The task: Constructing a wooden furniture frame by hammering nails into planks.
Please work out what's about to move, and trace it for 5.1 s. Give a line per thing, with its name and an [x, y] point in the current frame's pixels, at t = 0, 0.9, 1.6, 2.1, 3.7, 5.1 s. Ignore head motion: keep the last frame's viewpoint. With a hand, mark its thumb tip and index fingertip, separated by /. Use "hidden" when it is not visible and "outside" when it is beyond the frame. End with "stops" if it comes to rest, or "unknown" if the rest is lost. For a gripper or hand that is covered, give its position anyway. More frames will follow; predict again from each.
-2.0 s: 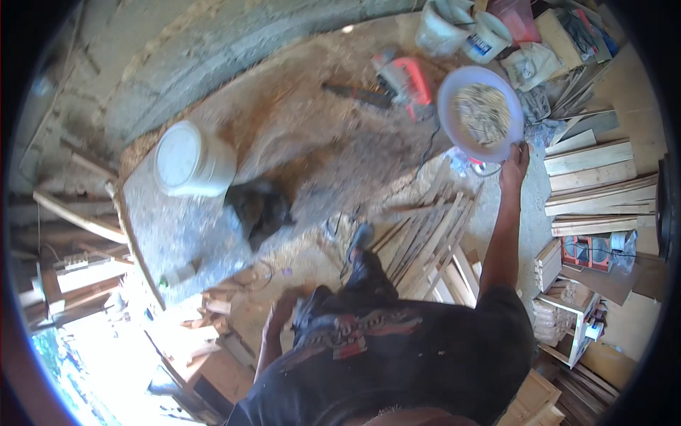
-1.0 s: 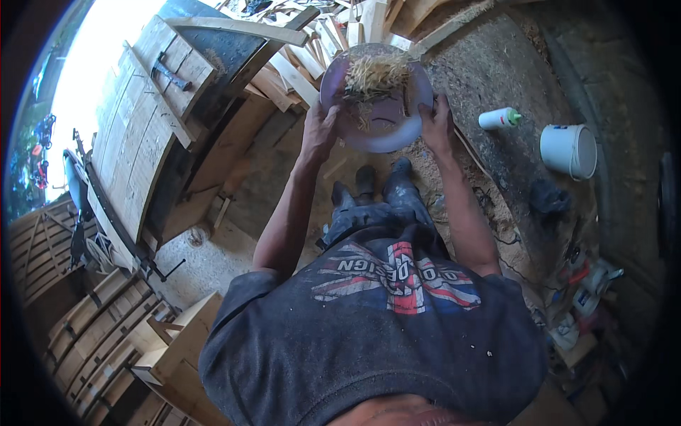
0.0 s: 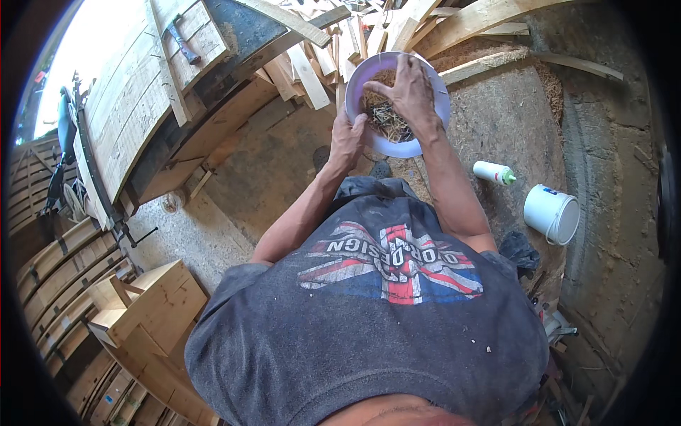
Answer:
purple plastic bowl of nails: [396, 104] [381, 75] [390, 93] [380, 96] [460, 116] [475, 126]
white glue bottle with green cap: [493, 173] [493, 173] [493, 173] [493, 173] [495, 174] [525, 211]
left hand: [363, 113]/[360, 99] [346, 86]/[349, 78] [355, 95]/[359, 83] [351, 102]/[353, 96] [436, 114]/[435, 107] [334, 184]/[335, 188]
right hand: [370, 81]/[399, 61] [436, 88]/[441, 83] [424, 114]/[426, 112] [427, 100]/[435, 96] [490, 175]/[518, 166] [481, 121]/[484, 115]

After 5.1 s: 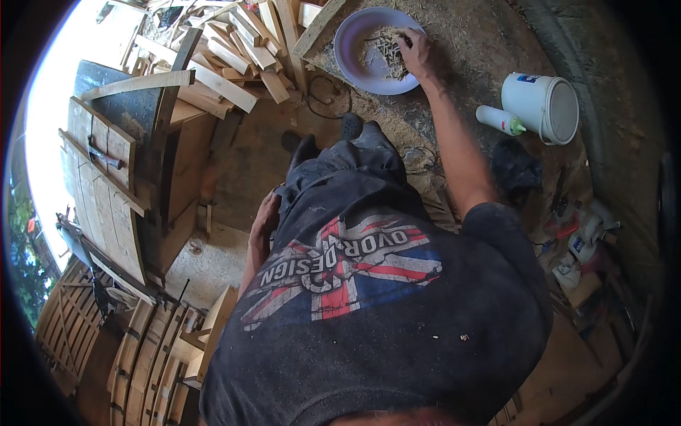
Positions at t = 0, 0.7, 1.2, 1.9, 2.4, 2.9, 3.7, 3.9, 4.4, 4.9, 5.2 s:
left hand: [278, 187]/[288, 183] [277, 174]/[286, 180] [271, 163]/[278, 162] [272, 164]/[276, 163] [268, 161]/[272, 160] [269, 162]/[273, 160] [273, 163]/[276, 161] [270, 161]/[273, 159] [265, 161]/[269, 160] unknown
right hand: [393, 39]/[395, 29] [392, 41]/[396, 39] [402, 42]/[405, 39] [402, 38]/[404, 33] [398, 66]/[402, 63] [410, 49]/[408, 40] [408, 56]/[406, 50] [394, 66]/[390, 58] [416, 50]/[418, 45] [398, 64]/[403, 64] [406, 61]/[411, 63]

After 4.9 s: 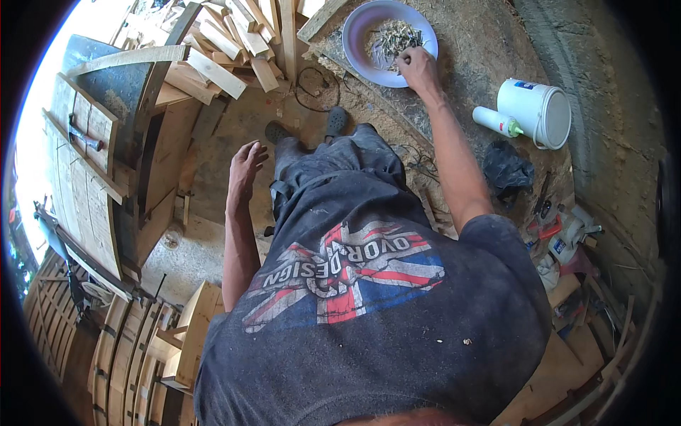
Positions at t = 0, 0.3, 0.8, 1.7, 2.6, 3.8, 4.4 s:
claw hammer with red and black handle: [83, 136] [83, 136] [83, 136] [83, 136] [77, 140] [428, 177] [434, 173]
small metal nail: hidden hidden hidden [156, 146] [154, 166] hidden hidden
right hand: [399, 59]/[404, 59] [408, 57]/[413, 59] [383, 49]/[389, 48] [159, 144]/[151, 134] [114, 141]/[98, 124] [416, 201]/[420, 201] [421, 194]/[425, 192]

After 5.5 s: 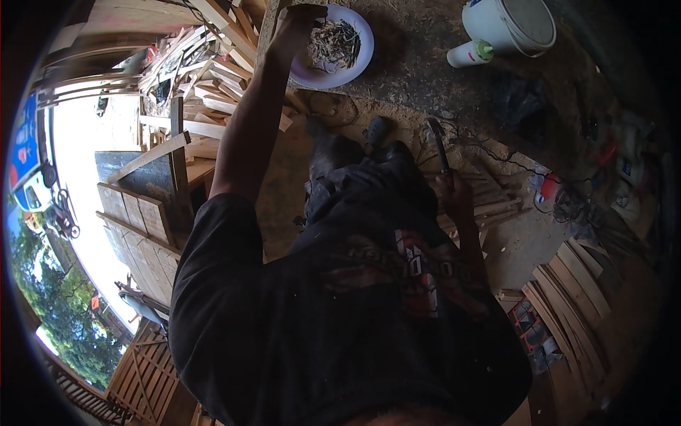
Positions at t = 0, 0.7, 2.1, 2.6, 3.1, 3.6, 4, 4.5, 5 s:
claw hammer with red and black handle: [442, 155] [445, 153] [446, 154] [448, 154] [448, 132] [442, 121] [438, 109] [437, 99] [427, 90]
left hand: [322, 20]/[327, 9] [337, 30]/[336, 25] [351, 39]/[333, 36] [303, 38]/[299, 44] [396, 84]/[396, 79] [398, 82]/[397, 77] [395, 75]/[392, 73] [397, 71]/[392, 63] [400, 73]/[395, 66]
right hand: [439, 178]/[444, 175] [443, 178]/[449, 173] [442, 177]/[446, 174] [444, 175]/[448, 175] [445, 158]/[451, 161] [436, 146]/[442, 148] [431, 133]/[438, 126] [433, 128]/[443, 110] [429, 112]/[438, 91]

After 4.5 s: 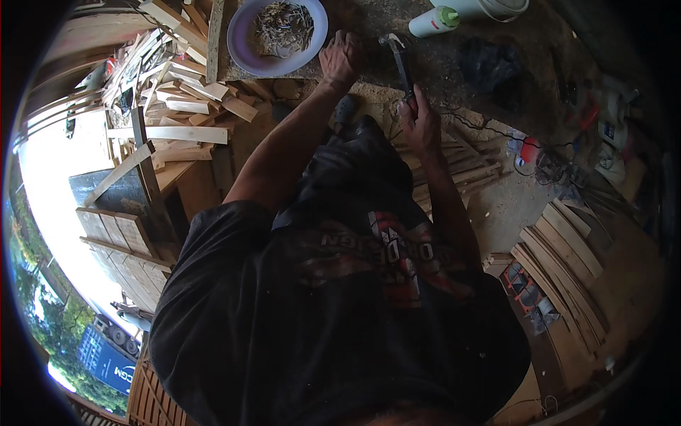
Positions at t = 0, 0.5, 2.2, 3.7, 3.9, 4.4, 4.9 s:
claw hammer with red and black handle: [404, 75] [392, 66] [155, 148] [89, 194] [87, 197] [93, 204] [100, 208]
left hand: [362, 48]/[356, 40] [365, 50]/[360, 43] [154, 180]/[157, 171] [91, 198]/[94, 199] [91, 199]/[94, 198] [92, 198]/[94, 198] [95, 200]/[99, 194]
right hand: [403, 104]/[413, 85] [398, 88]/[406, 66] [172, 168]/[168, 161] [87, 199]/[88, 186] [84, 199]/[86, 193] [91, 205]/[94, 207] [97, 210]/[100, 205]

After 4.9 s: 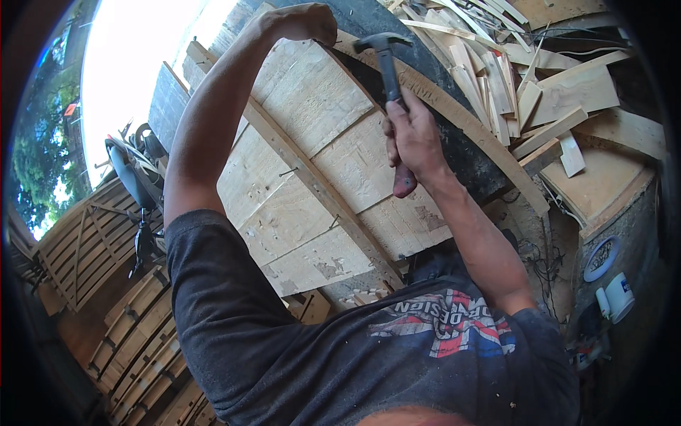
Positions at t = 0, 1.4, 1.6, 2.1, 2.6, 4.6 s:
claw hammer with red and black handle: [395, 106] [431, 93] [388, 100] [408, 94] [367, 101] [601, 294]
left hand: [334, 46]/[334, 42] [325, 49]/[316, 38] [336, 47]/[324, 35] [328, 51]/[317, 36] [329, 47]/[311, 38] [505, 263]/[501, 254]
right hand: [391, 104]/[387, 96] [413, 88]/[410, 95] [379, 91]/[381, 97] [405, 90]/[400, 95] [358, 94]/[359, 102] [587, 287]/[584, 293]

